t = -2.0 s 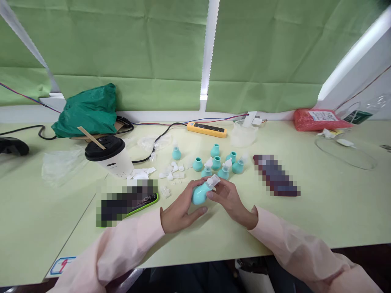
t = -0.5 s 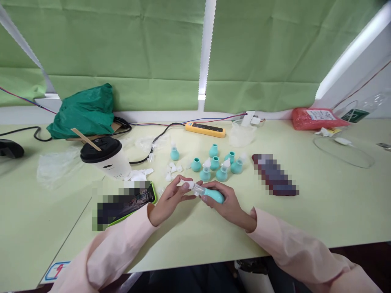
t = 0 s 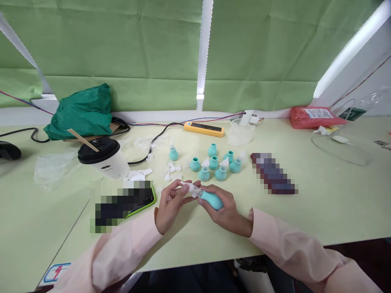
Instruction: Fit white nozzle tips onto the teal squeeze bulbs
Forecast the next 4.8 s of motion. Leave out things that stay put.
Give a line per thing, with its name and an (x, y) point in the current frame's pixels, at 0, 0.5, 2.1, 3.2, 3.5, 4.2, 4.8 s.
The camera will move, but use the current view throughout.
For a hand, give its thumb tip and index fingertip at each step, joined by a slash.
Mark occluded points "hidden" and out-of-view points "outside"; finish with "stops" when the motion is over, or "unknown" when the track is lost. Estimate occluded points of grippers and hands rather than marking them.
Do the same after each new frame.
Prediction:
teal squeeze bulb: (212, 199) (212, 198) (157, 167) stops
white nozzle tip: (189, 188) (189, 187) (151, 153) stops
clear plastic connector: (161, 193) (161, 193) (161, 193) (196, 192) (201, 193) stops
left hand: (189, 187)/(191, 187) (187, 184)/(191, 187) (158, 153)/(155, 149) (189, 195)/(191, 178) (183, 185)/(184, 182) (196, 191)/(198, 189) (195, 198)/(202, 189)
right hand: (202, 202)/(200, 190) (200, 200)/(200, 193) (204, 198)/(201, 196) (200, 195)/(199, 190) (203, 194)/(205, 192) (203, 190)/(202, 188) (205, 189)/(205, 188)

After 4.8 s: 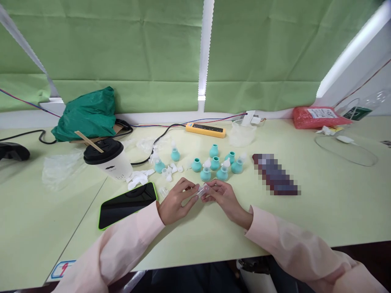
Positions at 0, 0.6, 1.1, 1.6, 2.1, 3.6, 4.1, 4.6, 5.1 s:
teal squeeze bulb: (196, 165) (196, 165) (196, 165) (184, 178) (185, 191) (190, 196) (189, 196) (203, 198) (216, 198)
clear plastic connector: (203, 191) (204, 189) (207, 189) (207, 186) (204, 192) (207, 194) (205, 194) (211, 182) (206, 188)
left hand: (196, 197)/(204, 189) (199, 199)/(204, 186) (196, 169)/(194, 155) (191, 181)/(189, 173) (197, 201)/(197, 188) (201, 201)/(199, 190) (201, 200)/(199, 192) (192, 191)/(194, 180) (182, 169)/(184, 171)
right hand: (206, 188)/(206, 188) (207, 190)/(208, 186) (211, 190)/(208, 182) (209, 193)/(209, 186) (206, 197)/(202, 188) (207, 191)/(203, 194) (206, 192)/(201, 191) (211, 186)/(206, 183) (206, 192)/(205, 194)

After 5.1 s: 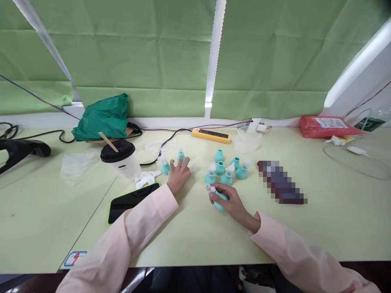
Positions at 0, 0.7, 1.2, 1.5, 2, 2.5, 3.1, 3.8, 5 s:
teal squeeze bulb: (221, 200) (221, 196) (220, 200) (220, 199) (195, 178) (189, 174) stops
white nozzle tip: hidden (200, 183) (201, 190) (200, 189) (187, 164) stops
white nozzle tip: (231, 168) (231, 168) (231, 168) (231, 168) (231, 168) (231, 168) (231, 168) (231, 168) (207, 193)
clear plastic connector: (211, 190) (209, 188) (208, 194) (209, 193) (191, 170) (190, 169) stops
left hand: (188, 171)/(189, 174) (201, 186)/(204, 181) (203, 190)/(205, 189) (205, 191)/(206, 195) (189, 166)/(191, 166) (192, 162)/(190, 165) (177, 175)/(178, 171) (176, 177)/(177, 173) (171, 171)/(173, 165)
right hand: (211, 193)/(210, 196) (210, 195)/(207, 189) (210, 198)/(205, 192) (209, 197)/(204, 197) (211, 195)/(208, 180) (213, 194)/(209, 188) (211, 195)/(207, 193) (225, 182)/(224, 183) (209, 193)/(207, 193)

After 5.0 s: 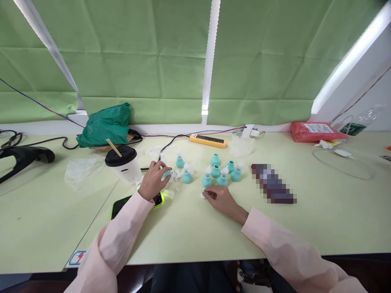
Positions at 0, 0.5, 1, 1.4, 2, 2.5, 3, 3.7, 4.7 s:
clear plastic connector: hidden (170, 176) (169, 176) (180, 183) (193, 195) (192, 195) (193, 195) (183, 188) (190, 193)
left hand: (170, 174)/(172, 168) (170, 178)/(172, 174) (169, 170)/(166, 171) (179, 175)/(184, 175) (192, 192)/(194, 187) (193, 192)/(193, 188) (193, 193)/(193, 188) (186, 185)/(188, 183) (193, 196)/(195, 190)
right hand: (205, 194)/(203, 194) (203, 197)/(202, 191) (180, 191)/(177, 187) (187, 193)/(186, 195) (200, 192)/(197, 194) (199, 194)/(197, 191) (198, 194)/(196, 195) (202, 195)/(202, 187) (204, 197)/(203, 189)

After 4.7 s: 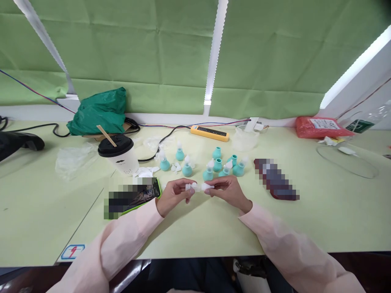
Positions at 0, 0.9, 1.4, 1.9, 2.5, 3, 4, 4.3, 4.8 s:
teal squeeze bulb: (218, 165) (218, 165) (218, 165) (218, 165) (212, 198) (217, 188) (219, 194) (223, 198) (232, 186)
clear plastic connector: (191, 188) (197, 175) (201, 180) (203, 184) (189, 176) (198, 188) (205, 190) (211, 186) (222, 178)
left hand: (195, 191)/(196, 185) (201, 179)/(201, 173) (205, 184)/(204, 177) (207, 188)/(206, 182) (191, 178)/(190, 174) (199, 187)/(202, 180) (210, 193)/(203, 199) (214, 196)/(210, 202) (209, 177)/(210, 176)
right hand: (207, 193)/(205, 185) (208, 199)/(206, 191) (219, 163)/(217, 153) (219, 165)/(214, 161) (215, 190)/(212, 189) (207, 195)/(209, 184) (210, 205)/(206, 195) (215, 202)/(212, 198) (226, 177)/(222, 185)

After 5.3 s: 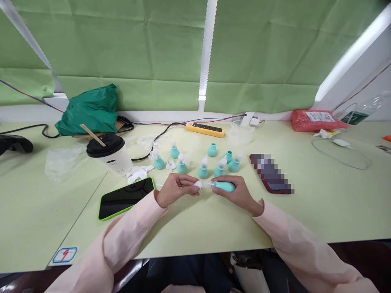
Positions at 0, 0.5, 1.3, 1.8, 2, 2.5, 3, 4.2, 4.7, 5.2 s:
teal squeeze bulb: (225, 186) (225, 191) (221, 193) (217, 190) (205, 152) (197, 154) stops
teal squeeze bulb: (212, 151) (212, 151) (212, 151) (212, 151) (212, 151) (212, 151) hidden (197, 197) stops
white nozzle tip: (198, 185) (199, 188) (198, 190) (195, 186) (198, 129) (196, 140) stops
clear plastic connector: (210, 184) (208, 188) (205, 190) (202, 188) (200, 138) (197, 146) stops
clear plastic connector: hidden hidden hidden hidden hidden hidden (171, 169) (178, 180) (196, 174) hidden
left hand: (199, 189)/(200, 181) (199, 191)/(203, 188) (201, 194)/(204, 189) (197, 191)/(200, 176) (165, 163)/(167, 158) (172, 171)/(173, 163) (174, 171)/(174, 167) (182, 183)/(179, 174) (163, 190)/(168, 183) (171, 177)/(170, 177)
right hand: (214, 190)/(212, 183) (214, 195)/(210, 185) (210, 196)/(207, 190) (207, 195)/(202, 184) (203, 146)/(199, 139) (198, 148)/(195, 143) unknown

